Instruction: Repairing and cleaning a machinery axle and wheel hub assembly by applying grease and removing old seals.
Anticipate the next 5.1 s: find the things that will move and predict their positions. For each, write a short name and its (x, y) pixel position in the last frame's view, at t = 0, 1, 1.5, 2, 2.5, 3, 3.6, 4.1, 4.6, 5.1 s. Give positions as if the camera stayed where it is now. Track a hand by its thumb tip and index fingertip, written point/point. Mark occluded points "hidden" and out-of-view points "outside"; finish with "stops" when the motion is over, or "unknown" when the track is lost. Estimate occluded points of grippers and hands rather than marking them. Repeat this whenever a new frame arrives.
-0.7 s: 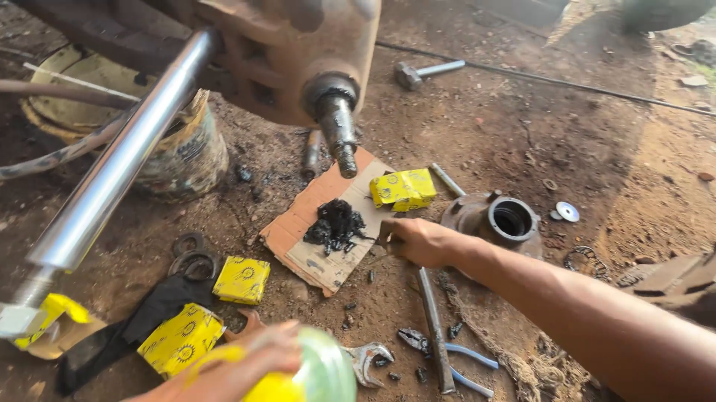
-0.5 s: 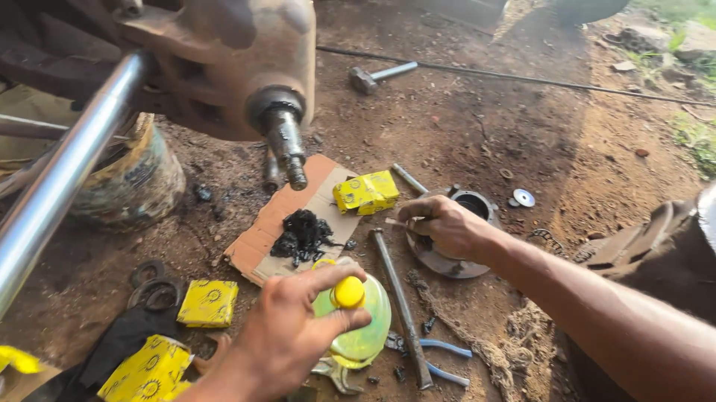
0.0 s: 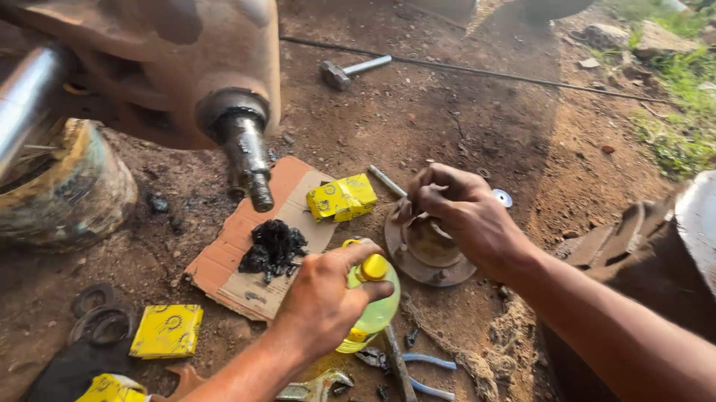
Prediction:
thin metal nail: (381, 233) (395, 240) (381, 259) hidden hidden hidden (393, 254) (384, 263) hidden hidden
left hand: (386, 286)/(379, 259) (394, 284)/(378, 250) (393, 283)/(377, 251) (394, 278)/(380, 260) (391, 274)/(387, 261) (398, 279)/(383, 250) (402, 288)/(388, 261) (392, 286)/(384, 254) (387, 284)/(379, 255) (394, 279)/(390, 267)
right hand: (415, 197)/(407, 206) (388, 248)/(391, 243) (386, 251)/(386, 249) (391, 253)/(387, 253) (400, 254)/(392, 254) (392, 250)/(394, 244) (393, 248)/(392, 242) (393, 248)/(388, 247) (387, 250)/(384, 252) (402, 259)/(397, 257)

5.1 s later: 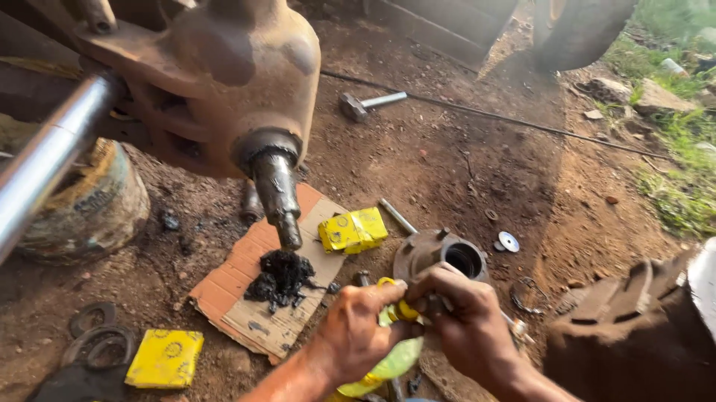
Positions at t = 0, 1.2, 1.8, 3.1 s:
plastic bottle with yellow cap and label: (392, 351) (451, 297) (489, 296) (431, 318)
left hand: (419, 324)/(414, 309) (438, 185)/(355, 173) (413, 243)/(417, 261) (401, 281)/(365, 304)
right hand: (426, 302)/(422, 301) (456, 297)/(426, 247) (443, 261)/(455, 226) (434, 309)/(438, 268)

